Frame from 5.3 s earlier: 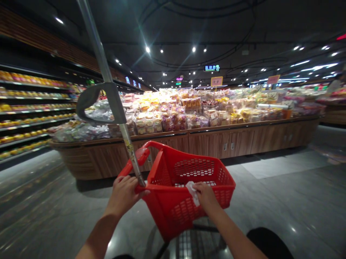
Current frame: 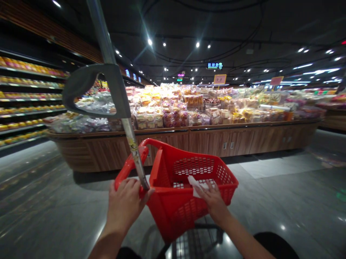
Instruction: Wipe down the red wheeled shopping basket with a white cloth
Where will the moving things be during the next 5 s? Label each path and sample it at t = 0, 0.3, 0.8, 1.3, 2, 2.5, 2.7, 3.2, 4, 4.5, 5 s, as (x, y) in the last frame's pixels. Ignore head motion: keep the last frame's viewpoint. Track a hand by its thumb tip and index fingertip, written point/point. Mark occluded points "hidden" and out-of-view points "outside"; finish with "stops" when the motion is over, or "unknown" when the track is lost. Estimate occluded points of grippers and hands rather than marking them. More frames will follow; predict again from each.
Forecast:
red wheeled shopping basket: (183, 183) (182, 182) (182, 179) (183, 179) (183, 178) (183, 180) (183, 179) (182, 180) (181, 180) (179, 181) (178, 179)
white cloth: (198, 187) (198, 185) (178, 180) (198, 182) (171, 182) (208, 183) (186, 182) (189, 183) (187, 183) (217, 189) (198, 189)
left hand: (150, 187)/(143, 182) (151, 187)/(144, 187) (153, 184)/(147, 184) (156, 183)/(148, 184) (155, 182)/(148, 183) (151, 180)/(145, 182) (150, 180)/(144, 181) (145, 178)/(140, 178) (144, 177)/(139, 177) (146, 182)/(141, 173) (187, 182)/(181, 186)
right hand: (208, 196)/(196, 186) (205, 195)/(195, 186) (179, 189)/(175, 180) (196, 184)/(192, 181) (173, 186)/(165, 183) (205, 185)/(200, 182) (185, 192)/(181, 180) (191, 192)/(185, 182) (190, 188)/(183, 183) (219, 192)/(212, 189) (200, 191)/(195, 190)

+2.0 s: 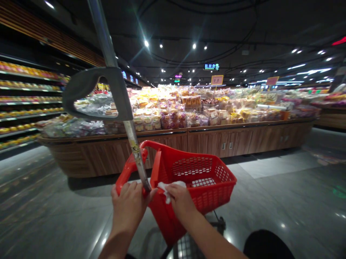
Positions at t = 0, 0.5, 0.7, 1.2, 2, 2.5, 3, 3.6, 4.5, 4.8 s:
red wheeled shopping basket: (183, 183) (183, 185) (182, 185) (181, 185) (180, 185) (179, 186) (177, 184) (175, 182) stops
white cloth: (170, 189) (208, 187) (186, 187) (189, 188) (187, 188) (218, 193) (199, 194) (216, 199) (217, 211) (220, 192)
left hand: (153, 189)/(145, 190) (149, 187)/(142, 189) (148, 187)/(141, 188) (143, 185)/(137, 185) (141, 184)/(136, 184) (143, 189)/(138, 180) (186, 187)/(181, 192) (180, 185)/(174, 189) (203, 196)/(202, 204) (198, 196)/(198, 205)
right hand: (173, 192)/(164, 189) (206, 190)/(200, 186) (185, 198)/(181, 185) (191, 198)/(184, 187) (190, 194)/(183, 189) (220, 196)/(213, 193) (201, 196)/(195, 195) (217, 202)/(210, 198) (222, 215)/(214, 210) (223, 199)/(217, 198)

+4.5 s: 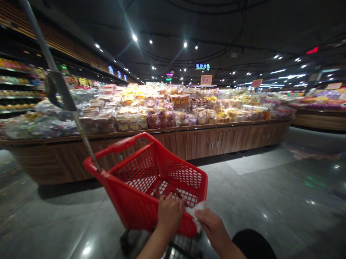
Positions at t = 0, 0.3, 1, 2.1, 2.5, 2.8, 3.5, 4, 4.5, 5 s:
red wheeled shopping basket: (156, 184) (156, 184) (157, 185) (155, 185) (155, 186) (154, 187) (153, 187) (153, 188) stops
white cloth: (197, 213) (201, 193) (193, 214) (191, 203) (186, 210) (195, 191) (197, 194) (203, 195) (186, 189) (181, 185)
left hand: (183, 199)/(182, 207) (179, 200)/(178, 208) (178, 200)/(177, 208) (160, 209)/(158, 218) (154, 211)/(153, 220) (176, 206)/(174, 208) (182, 224)/(179, 229) (174, 232)/(171, 238) (170, 235)/(167, 243) (164, 239)/(160, 246)
right hand: (202, 217)/(194, 213) (204, 200)/(198, 199) (197, 220)/(191, 216) (195, 209)/(188, 205) (189, 217)/(183, 213) (198, 193)/(193, 190) (201, 193)/(196, 192) (207, 190)/(206, 193) (190, 191)/(189, 194) (185, 188)/(184, 191)

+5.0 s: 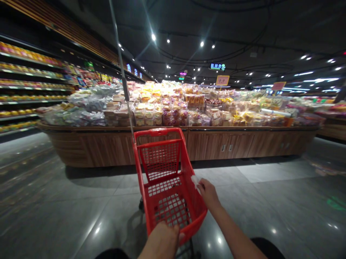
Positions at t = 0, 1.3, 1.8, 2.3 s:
red wheeled shopping basket: (168, 183) (168, 183) (162, 186) (160, 190)
white cloth: (196, 183) (192, 174) (190, 205) (187, 195)
left hand: (181, 232)/(176, 239) (174, 238)/(168, 239) (188, 216)/(182, 222) (185, 244)/(177, 244)
right hand: (200, 186)/(200, 190) (194, 176)/(195, 180) (192, 205)/(193, 208) (188, 194)/(186, 195)

